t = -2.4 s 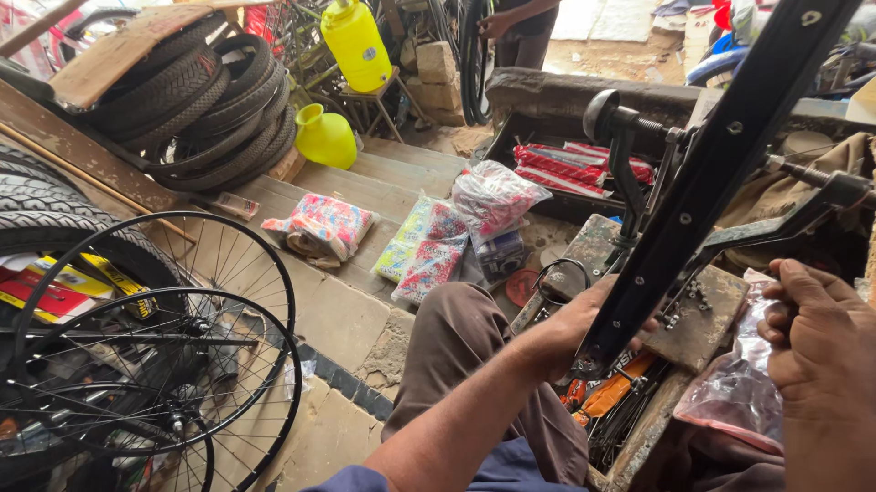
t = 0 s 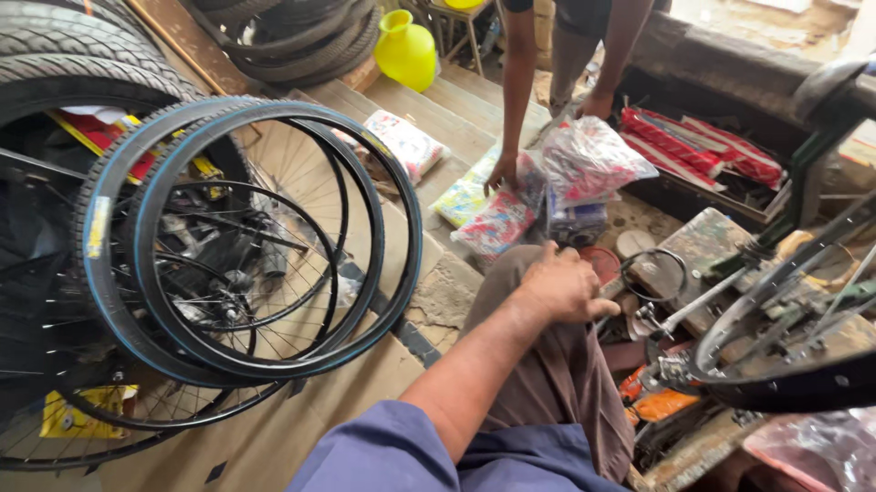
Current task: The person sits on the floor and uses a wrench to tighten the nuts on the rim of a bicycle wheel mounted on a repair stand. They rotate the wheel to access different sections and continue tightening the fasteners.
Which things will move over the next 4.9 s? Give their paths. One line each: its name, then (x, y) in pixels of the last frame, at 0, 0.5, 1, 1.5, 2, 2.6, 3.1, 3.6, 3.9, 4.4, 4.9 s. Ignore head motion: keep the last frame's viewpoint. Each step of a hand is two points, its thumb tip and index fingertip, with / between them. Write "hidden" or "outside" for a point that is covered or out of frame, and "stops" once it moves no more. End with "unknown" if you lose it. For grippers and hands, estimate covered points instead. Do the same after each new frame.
left hand: (617, 317)/(587, 300) (621, 345)/(601, 326) (611, 349)/(595, 327) (610, 343)/(594, 328) (612, 341)/(600, 323) (610, 341)/(598, 318) (611, 341)/(598, 316) (609, 341)/(596, 316) stops

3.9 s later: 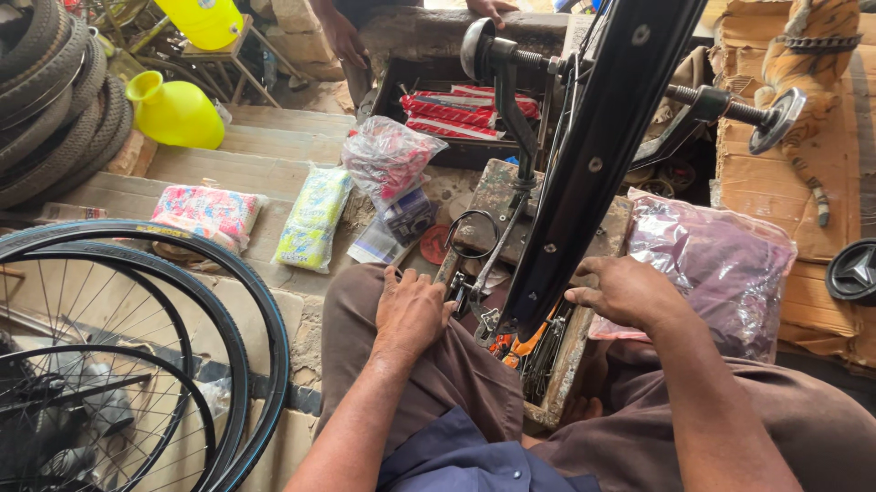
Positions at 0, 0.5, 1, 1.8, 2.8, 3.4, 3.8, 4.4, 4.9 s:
black spoked bicycle wheel: (595, 157) (595, 157) (595, 157) (595, 157) (595, 157) (595, 157) (595, 157) (495, 138) (569, 162)
left hand: (456, 306)/(438, 294) (458, 308)/(433, 299) (458, 307)/(438, 297) (457, 304)/(443, 295) (458, 306)/(441, 299) (458, 305)/(441, 293) (453, 310)/(433, 301) (458, 221)/(451, 193) (523, 217)/(553, 221)
right hand: (566, 295)/(579, 275) (576, 297)/(585, 273) (593, 292)/(587, 286) (596, 292)/(597, 285) (583, 290)/(578, 272) (571, 294)/(572, 281) (557, 307)/(556, 277) (549, 294)/(557, 270) (557, 290)/(568, 273)

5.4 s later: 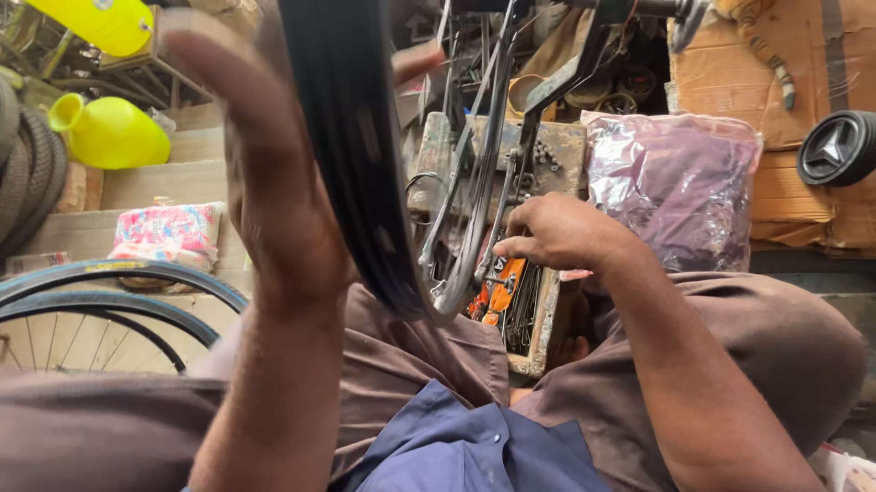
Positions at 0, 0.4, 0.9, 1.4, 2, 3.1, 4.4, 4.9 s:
black spoked bicycle wheel: (383, 150) (367, 67) (376, 63) (376, 63) (376, 63) (376, 63) (336, 157) (327, 153)
left hand: (221, 102)/(378, 54) (253, 130)/(344, 165) (343, 248)/(333, 252) (345, 251)/(337, 260) (342, 253)/(335, 257) (345, 253)/(335, 262) (443, 307)/(434, 271) (438, 309)/(442, 285)
right hand: (497, 256)/(512, 237) (499, 261)/(520, 242) (497, 295)/(515, 267) (489, 280)/(509, 265) (492, 282)/(509, 261) (499, 279)/(523, 258) (503, 285)/(520, 264) (501, 282)/(513, 259)

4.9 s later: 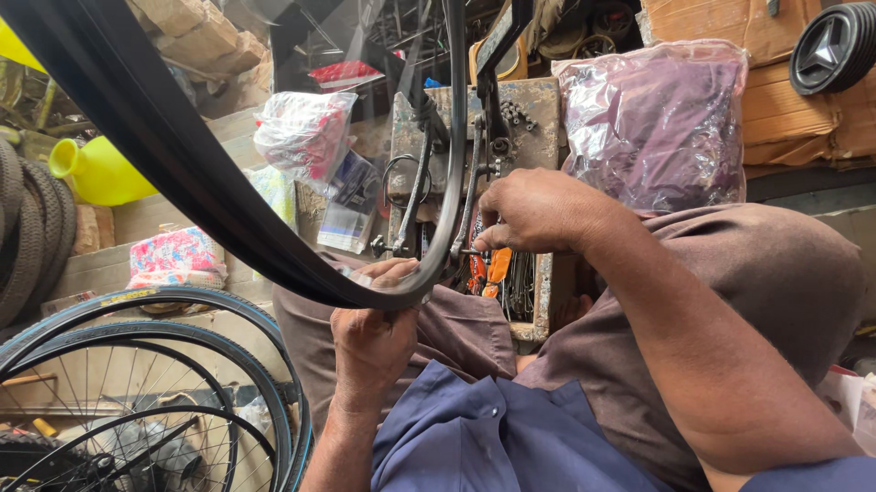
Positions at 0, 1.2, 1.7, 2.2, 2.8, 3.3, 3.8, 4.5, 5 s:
right hand: (480, 251)/(492, 227) (448, 238)/(464, 219) stops

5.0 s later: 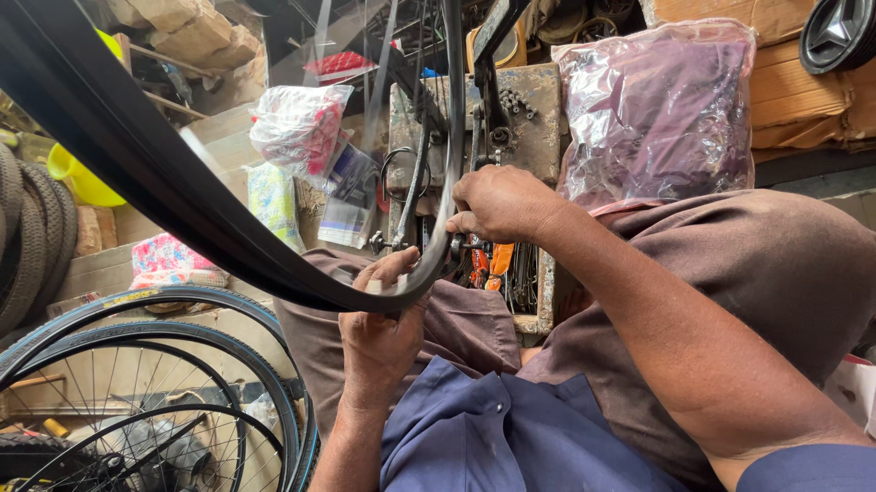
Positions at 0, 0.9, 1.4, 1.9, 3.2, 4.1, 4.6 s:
left hand: (427, 280)/(411, 253) (431, 280)/(413, 256) (401, 278)/(394, 263) (366, 305)/(350, 268) (420, 277)/(413, 252) (346, 295)/(339, 283) (424, 174)/(441, 157)
right hand: (449, 230)/(468, 211) (449, 229)/(464, 211) (447, 230)/(468, 210) (447, 229)/(466, 210) (447, 227)/(467, 209) (446, 228)/(468, 210) (437, 184)/(463, 192)

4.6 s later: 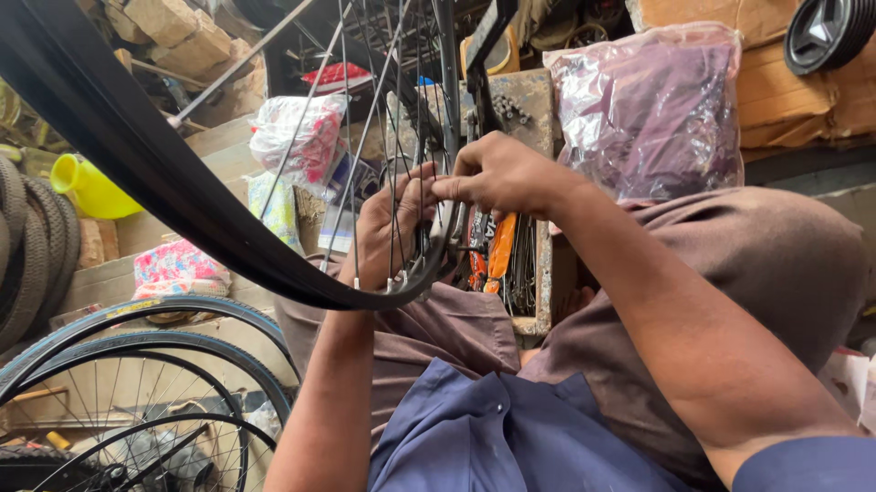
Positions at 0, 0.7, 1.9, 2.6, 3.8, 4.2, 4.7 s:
black spoked bicycle wheel: (260, 150) (260, 150) (283, 195) (273, 199) (278, 204) (277, 203) (283, 196)
small round metal spoke wrench: hidden (445, 199) (421, 227) (423, 230) (429, 240) (423, 232) (417, 234)
left hand: (421, 182)/(438, 165) (406, 208)/(402, 181) (421, 279)/(412, 260) (420, 278)/(414, 260) (417, 282)/(410, 265) stops
right hand: (435, 191)/(460, 198) (455, 199)/(435, 179) (424, 225)/(409, 217) (431, 239)/(413, 217) (421, 221)/(417, 226) (428, 223)/(413, 213) (431, 239)/(417, 225)

